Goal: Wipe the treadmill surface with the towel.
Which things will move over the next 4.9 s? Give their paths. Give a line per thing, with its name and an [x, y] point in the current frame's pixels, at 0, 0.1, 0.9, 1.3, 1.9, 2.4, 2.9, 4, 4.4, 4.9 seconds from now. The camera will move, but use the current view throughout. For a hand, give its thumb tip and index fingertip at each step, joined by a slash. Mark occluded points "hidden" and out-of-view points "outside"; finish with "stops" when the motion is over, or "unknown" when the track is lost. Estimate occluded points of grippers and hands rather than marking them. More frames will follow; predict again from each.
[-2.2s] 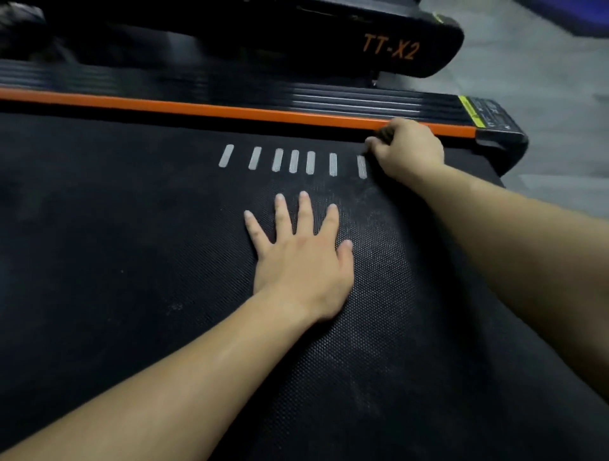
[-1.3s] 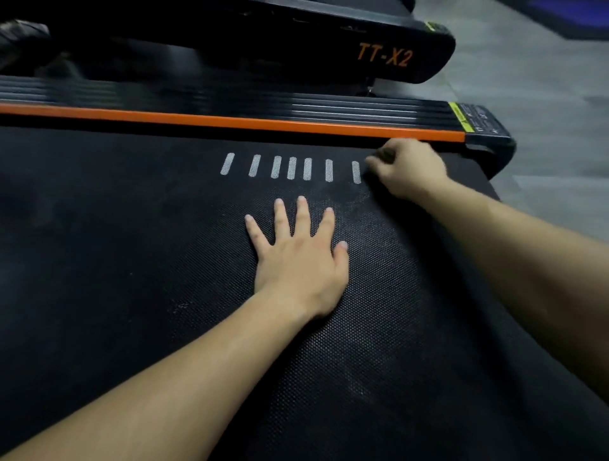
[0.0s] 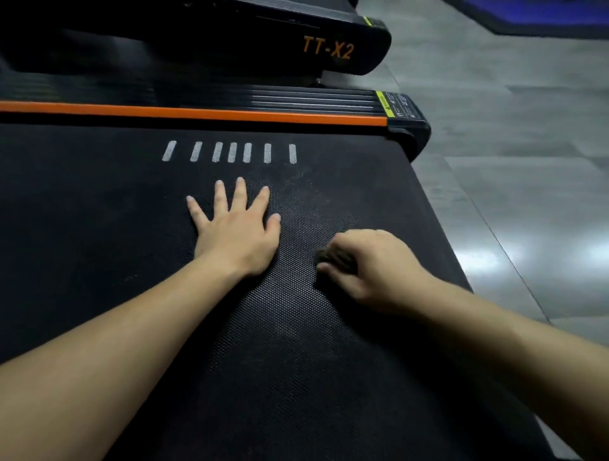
dark brown towel: [337, 258] [360, 237] [402, 379] [447, 413] [501, 368] [453, 274] [426, 260] [390, 135] [371, 126] [392, 131]
left hand: [275, 212]/[264, 185] [276, 213]/[265, 186] [316, 277]/[301, 236] [320, 276]/[302, 237] [341, 274]/[319, 239] [359, 247]/[339, 213] [359, 248]/[341, 211] [363, 226]/[343, 189] stops
right hand: [319, 266]/[332, 263] [342, 241]/[353, 238] [388, 399]/[390, 379] [430, 438]/[434, 416] [477, 375]/[476, 362] [433, 276]/[440, 274] [406, 269]/[421, 265] [375, 136]/[384, 138] [357, 126]/[365, 129] [376, 131]/[387, 136]

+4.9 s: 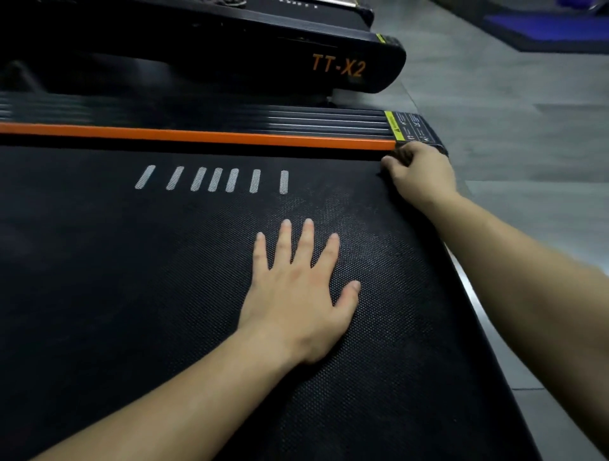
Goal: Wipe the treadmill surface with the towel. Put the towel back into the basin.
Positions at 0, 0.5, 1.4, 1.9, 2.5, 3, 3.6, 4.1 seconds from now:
dark brown towel: [401, 157] [432, 182] outside hidden hidden hidden hidden hidden
left hand: [355, 278]/[335, 225] [356, 279]/[335, 228] outside/[425, 406] unknown
right hand: [382, 157]/[395, 163] [417, 178]/[418, 186] outside unknown

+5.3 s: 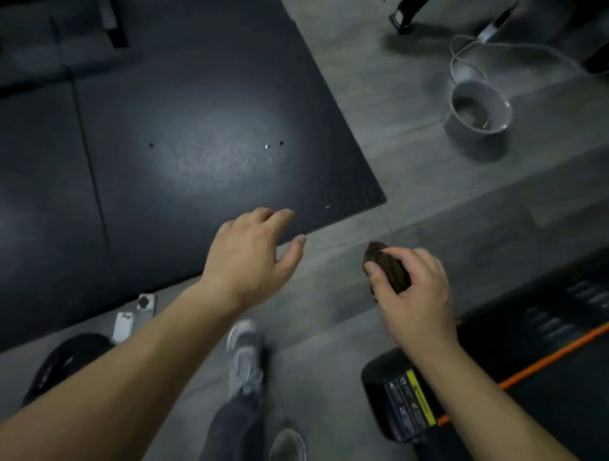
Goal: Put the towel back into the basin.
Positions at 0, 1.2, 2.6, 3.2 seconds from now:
dark brown towel: [387, 268] outside [519, 103] [512, 114]
left hand: [300, 238]/[288, 218] outside [513, 94]/[521, 103] [511, 104]/[509, 110]
right hand: [372, 265]/[379, 257] outside [530, 101]/[522, 106] [518, 114]/[516, 118]

